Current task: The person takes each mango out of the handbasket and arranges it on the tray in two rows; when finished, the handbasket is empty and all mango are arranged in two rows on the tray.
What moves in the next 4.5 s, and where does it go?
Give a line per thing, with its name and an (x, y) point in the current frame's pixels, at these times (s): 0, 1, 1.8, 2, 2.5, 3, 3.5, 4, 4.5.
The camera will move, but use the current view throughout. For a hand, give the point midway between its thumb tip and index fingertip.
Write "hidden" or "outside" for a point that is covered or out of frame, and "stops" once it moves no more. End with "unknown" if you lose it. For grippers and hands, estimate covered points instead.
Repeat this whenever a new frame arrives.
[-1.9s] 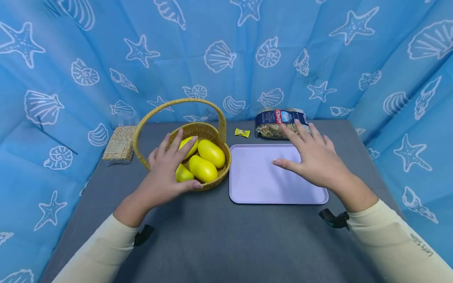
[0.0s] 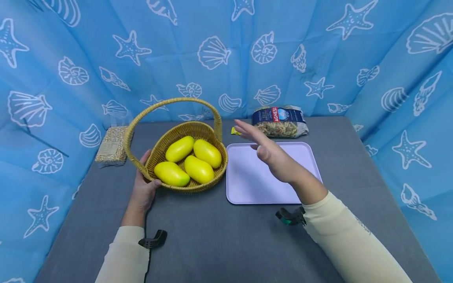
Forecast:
yellow mango: (199, 170) (199, 170) (192, 168) (191, 166) (195, 157) (219, 151) (247, 149) (256, 154) (255, 156)
right hand: (250, 131) (207, 138) (194, 168) (194, 166) (199, 156) (222, 151) (251, 149) (260, 154) (260, 153)

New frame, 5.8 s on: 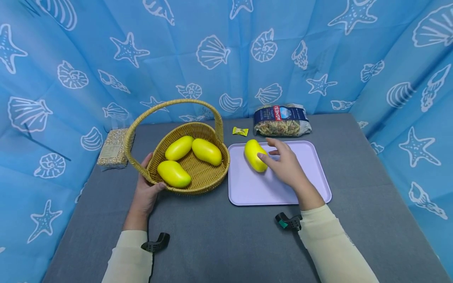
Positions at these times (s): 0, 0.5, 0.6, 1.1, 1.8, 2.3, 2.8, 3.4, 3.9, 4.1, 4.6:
yellow mango: (207, 152) (207, 152) (207, 152) (207, 152) (207, 152) (207, 152) (202, 152) (192, 159) (189, 159) (189, 159) (195, 160)
right hand: (267, 146) (274, 136) (275, 135) (273, 134) (231, 135) (209, 137) (199, 142) (195, 158) (193, 158) (192, 156) (198, 157)

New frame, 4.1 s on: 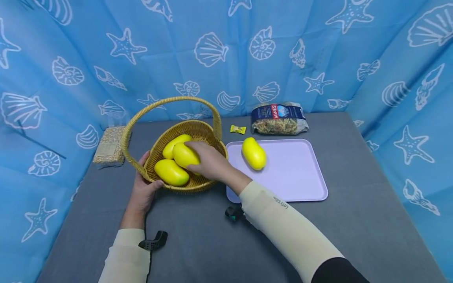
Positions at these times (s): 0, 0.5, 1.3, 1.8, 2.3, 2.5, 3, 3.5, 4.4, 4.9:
yellow mango: (187, 156) (193, 158) (234, 159) (263, 145) (281, 141) (282, 144) (282, 151) stops
right hand: (190, 154) (196, 155) (240, 158) (269, 143) (288, 137) (289, 140) (288, 145) (288, 145) (295, 139) (296, 131)

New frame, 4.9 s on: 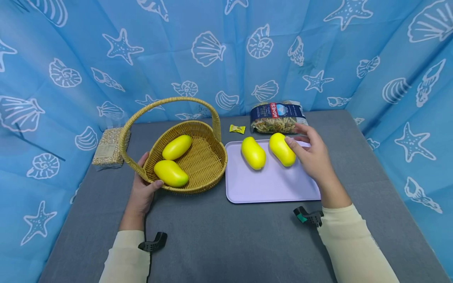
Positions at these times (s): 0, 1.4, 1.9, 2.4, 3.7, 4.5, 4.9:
yellow mango: (171, 174) (171, 174) (171, 174) (171, 174) (172, 177) (168, 171) (171, 158)
right hand: (295, 130) (242, 157) (205, 163) (181, 157) (173, 173) (173, 169) (177, 156)

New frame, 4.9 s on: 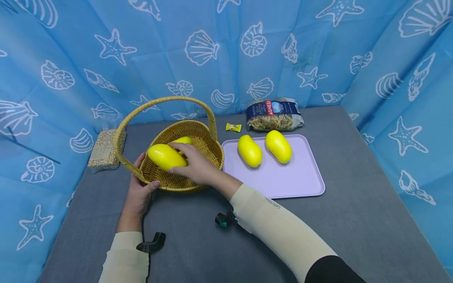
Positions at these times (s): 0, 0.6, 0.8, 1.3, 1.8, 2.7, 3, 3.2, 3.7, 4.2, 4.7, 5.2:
yellow mango: (167, 158) (185, 161) (197, 164) (223, 172) (244, 180) (248, 182) (249, 181) (248, 181) (246, 176) stops
right hand: (173, 156) (193, 160) (205, 163) (231, 172) (252, 179) (255, 179) (256, 179) (256, 178) (258, 162) (261, 136) (229, 136) (199, 134)

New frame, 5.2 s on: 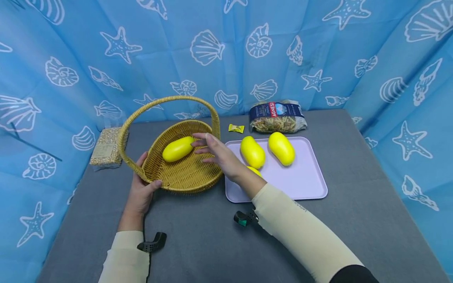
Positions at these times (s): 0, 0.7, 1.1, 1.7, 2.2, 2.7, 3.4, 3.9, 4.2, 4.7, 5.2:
yellow mango: (178, 149) (178, 149) (176, 151) (177, 160) (175, 164) (175, 165) (192, 161) (234, 161) (257, 161) (281, 172) (283, 181)
right hand: (203, 134) (180, 136) (179, 152) (182, 158) (179, 162) (180, 163) (196, 161) (238, 160) (262, 159) (285, 170) (289, 179)

